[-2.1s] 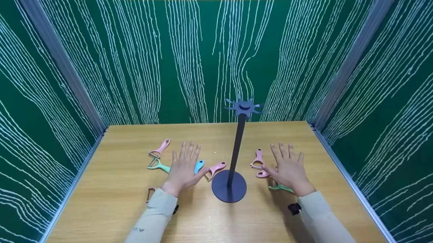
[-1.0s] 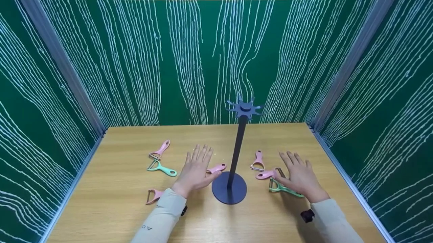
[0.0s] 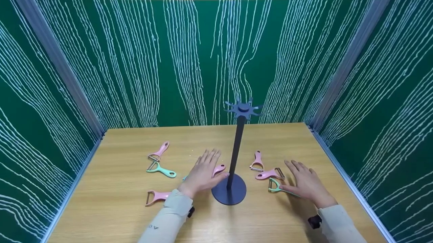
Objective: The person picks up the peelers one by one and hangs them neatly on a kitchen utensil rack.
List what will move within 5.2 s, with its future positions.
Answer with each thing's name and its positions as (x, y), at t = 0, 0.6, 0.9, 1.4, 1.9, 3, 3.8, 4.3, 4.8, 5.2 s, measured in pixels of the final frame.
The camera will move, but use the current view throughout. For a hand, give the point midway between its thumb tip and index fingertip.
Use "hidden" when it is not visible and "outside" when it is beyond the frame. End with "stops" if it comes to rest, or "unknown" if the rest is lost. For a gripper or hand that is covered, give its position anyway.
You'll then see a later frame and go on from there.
mint green peeler: (279, 188) (279, 188) (279, 188) (279, 188) (279, 188) (283, 188) (283, 181) (284, 178) stops
left hand: (233, 160) (240, 162) (242, 163) (244, 161) (247, 160) (247, 164) stops
right hand: (290, 172) (293, 179) (295, 182) (301, 190) (303, 194) (303, 194) (298, 180) (299, 179) (297, 175) (289, 172)

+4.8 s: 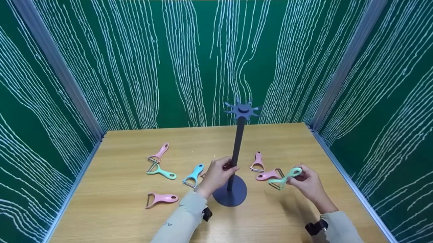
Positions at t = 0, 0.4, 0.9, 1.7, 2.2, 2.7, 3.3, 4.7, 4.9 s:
mint green peeler: (286, 178) (284, 177) (281, 170) (274, 160) (272, 154) (269, 148) (265, 144) (250, 136) (248, 138)
right hand: (298, 175) (290, 173) (287, 165) (280, 156) (277, 151) (276, 146) (272, 141) (257, 132) (255, 132)

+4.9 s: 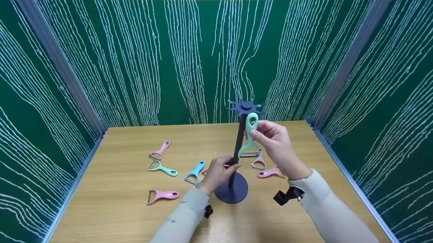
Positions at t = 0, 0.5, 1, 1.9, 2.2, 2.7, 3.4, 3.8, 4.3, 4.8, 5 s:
right hand: (258, 129) (257, 131) (261, 130) (275, 135) (277, 137) (280, 141) (280, 146) (280, 149) (281, 154) (280, 162) (280, 164)

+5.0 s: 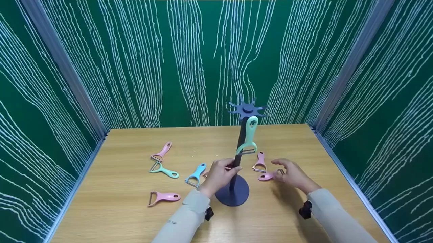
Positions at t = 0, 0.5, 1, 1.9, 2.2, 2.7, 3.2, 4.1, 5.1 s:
pink peeler: (271, 175) (271, 175) (271, 175) (270, 179) (270, 180) (270, 171) (273, 165) (272, 155) (276, 143)
right hand: (281, 167) (281, 169) (280, 173) (279, 177) (279, 179) (278, 172) (279, 164) (278, 154) (282, 142)

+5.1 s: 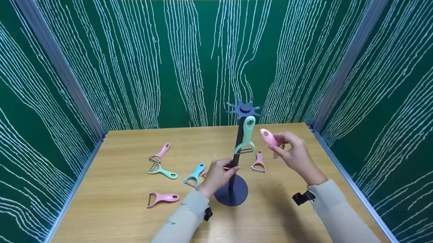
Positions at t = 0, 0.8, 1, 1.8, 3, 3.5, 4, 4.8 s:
pink peeler: (273, 142) (275, 136) (275, 135) (274, 128) (259, 132) (254, 134) stops
right hand: (280, 141) (282, 136) (282, 134) (281, 129) (266, 131) (261, 134) (263, 135) (278, 138)

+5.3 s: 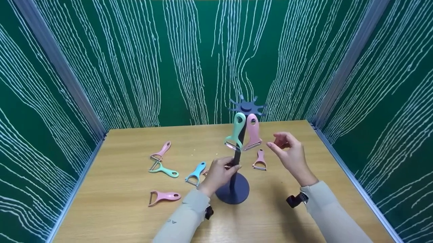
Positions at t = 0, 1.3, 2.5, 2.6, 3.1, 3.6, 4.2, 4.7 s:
right hand: (279, 138) (268, 153) (266, 159) (266, 159) (265, 160) (265, 162) (269, 158) (271, 154)

